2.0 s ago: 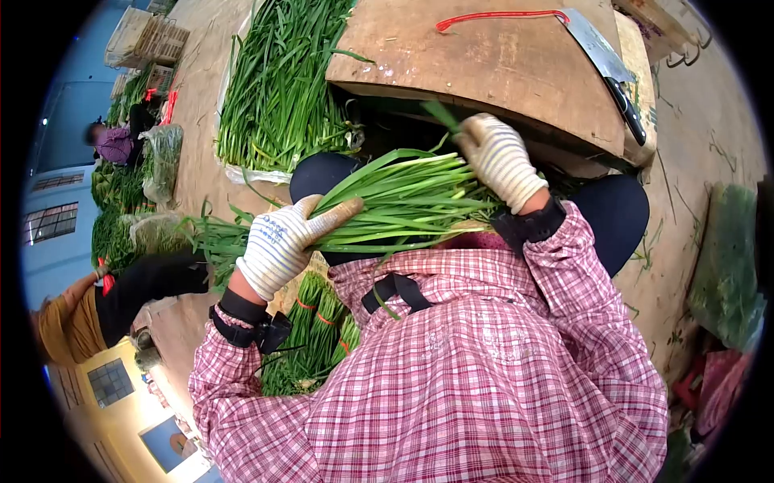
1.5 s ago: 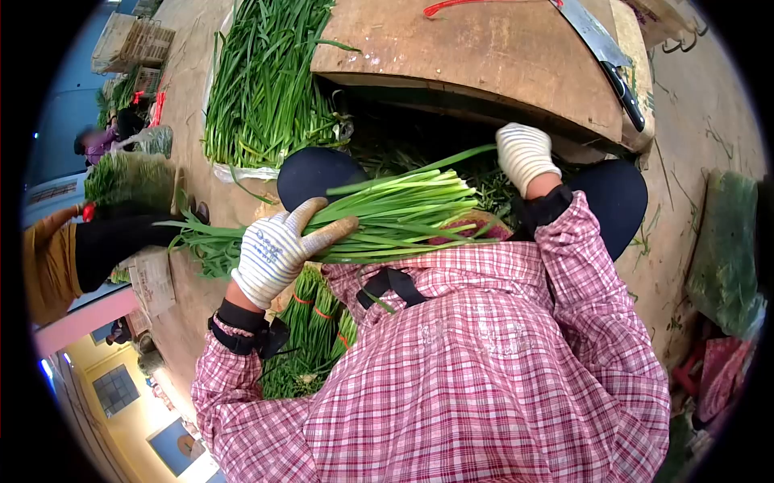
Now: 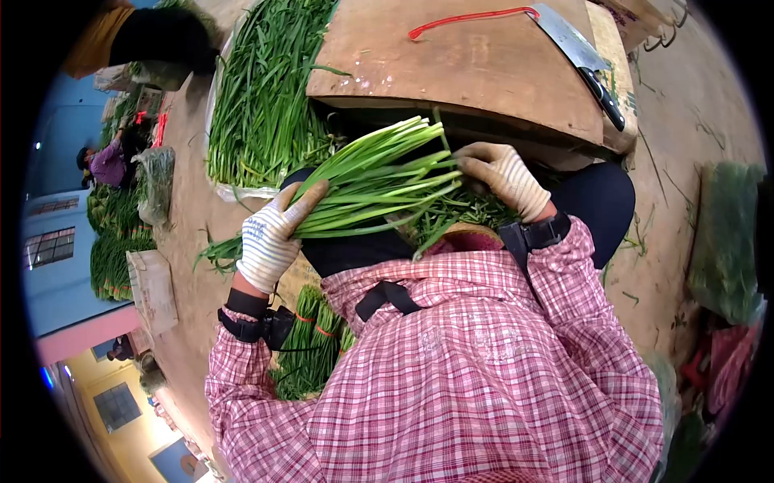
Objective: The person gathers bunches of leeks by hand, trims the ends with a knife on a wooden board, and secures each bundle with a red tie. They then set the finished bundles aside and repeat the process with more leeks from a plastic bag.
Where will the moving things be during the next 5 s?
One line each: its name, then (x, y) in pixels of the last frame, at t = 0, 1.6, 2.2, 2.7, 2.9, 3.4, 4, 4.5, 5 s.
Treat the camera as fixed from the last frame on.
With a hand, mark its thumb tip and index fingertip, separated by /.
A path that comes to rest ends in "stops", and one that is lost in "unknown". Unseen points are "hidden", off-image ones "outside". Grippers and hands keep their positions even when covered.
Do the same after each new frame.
bunch of green leeks: (351, 191) (299, 181) (278, 162) (345, 161) (341, 132) (413, 13) (203, 189) outside (219, 50)
left hand: (289, 220)/(322, 178) (275, 198)/(286, 142) (249, 193)/(255, 146) (318, 210)/(310, 149) (313, 180)/(321, 114) (396, 25)/outside (163, 209)/(276, 68) (356, 6)/outside (304, 29)/(286, 15)
right hand: (471, 152)/(469, 144) (458, 157)/(459, 146) (509, 172)/(507, 169) (461, 84)/(404, 82) (447, 11)/(397, 16) unknown

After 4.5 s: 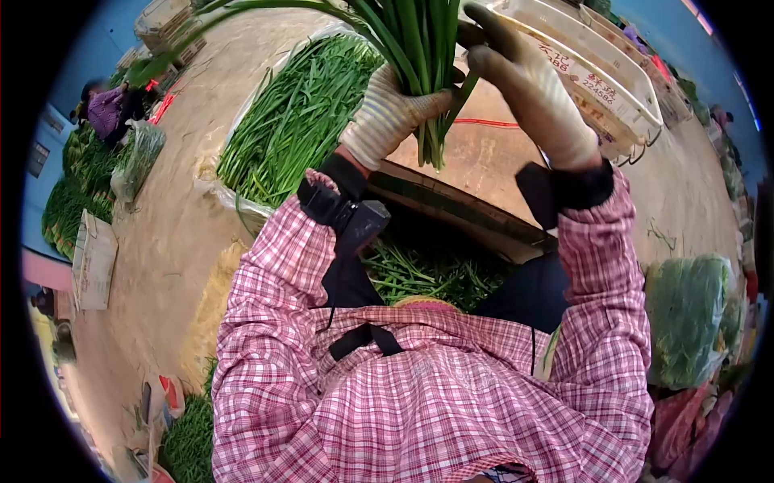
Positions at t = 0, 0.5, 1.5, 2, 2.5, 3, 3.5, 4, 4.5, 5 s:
bunch of green leeks: (417, 48) (315, 66) (312, 158) (302, 148) (307, 154) (304, 154) (300, 154) (397, 101) (400, 144) (404, 143)
left hand: (460, 101)/(448, 68) (390, 89)/(376, 69) (335, 152)/(322, 124) (354, 162)/(342, 127) (350, 161)/(335, 126) (356, 162)/(342, 128) (355, 161)/(341, 132) (353, 100)/(380, 110) (409, 155)/(435, 158) (426, 167)/(434, 164)
right hand: (471, 59)/(465, 14) (443, 79)/(444, 62) (438, 180)/(437, 167) (408, 173)/(403, 167) (412, 185)/(416, 168) (410, 192)/(409, 189) (431, 217)/(456, 153) (409, 160)/(399, 163) (447, 189)/(444, 207) (454, 192)/(451, 190)

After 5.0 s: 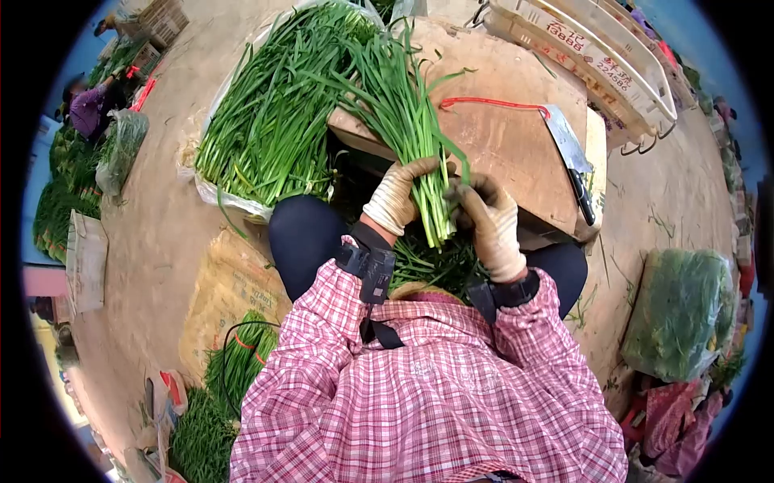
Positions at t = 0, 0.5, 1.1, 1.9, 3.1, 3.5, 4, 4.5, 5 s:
bunch of green leeks: (405, 127) (311, 64) (446, 29) (486, 83) (490, 94) (480, 71) stops
red tie: (493, 103) (493, 103) (493, 103) (501, 118) (516, 120) (509, 119) (512, 125) (425, 89) (425, 89)
left hand: (431, 156)/(440, 151) (343, 94)/(347, 78) (481, 78)/(487, 60) (434, 102)/(435, 97) (466, 110)/(464, 104) (449, 95)/(448, 87) (443, 120)/(445, 117) (380, 309)/(378, 304) (204, 176)/(188, 162)
right hand: (464, 188)/(460, 185) (494, 246)/(494, 241) (434, 132)/(446, 111) (478, 112)/(475, 124) (474, 159)/(489, 169) (521, 121)/(519, 116) (523, 128)/(529, 130) (406, 123)/(414, 118) (275, 117)/(265, 108)

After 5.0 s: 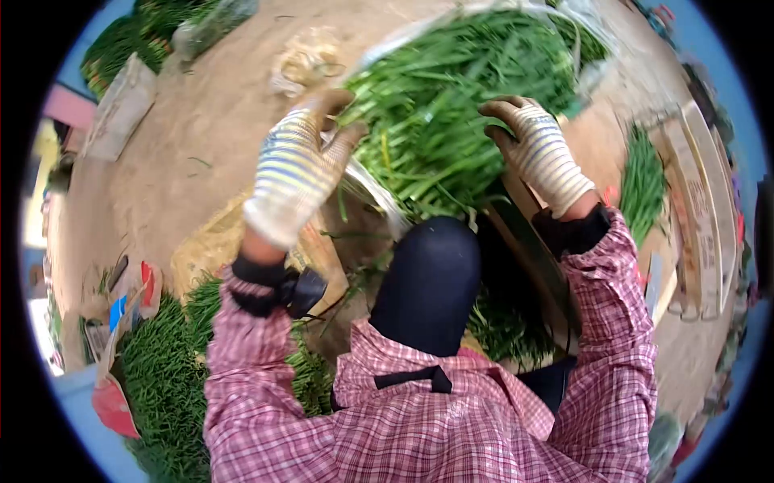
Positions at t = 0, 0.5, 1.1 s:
left hand: (371, 142)/(353, 104) (333, 127)/(332, 108) (327, 112)/(317, 104)
right hand: (486, 129)/(482, 109) (382, 113)/(350, 76) (399, 101)/(382, 72)

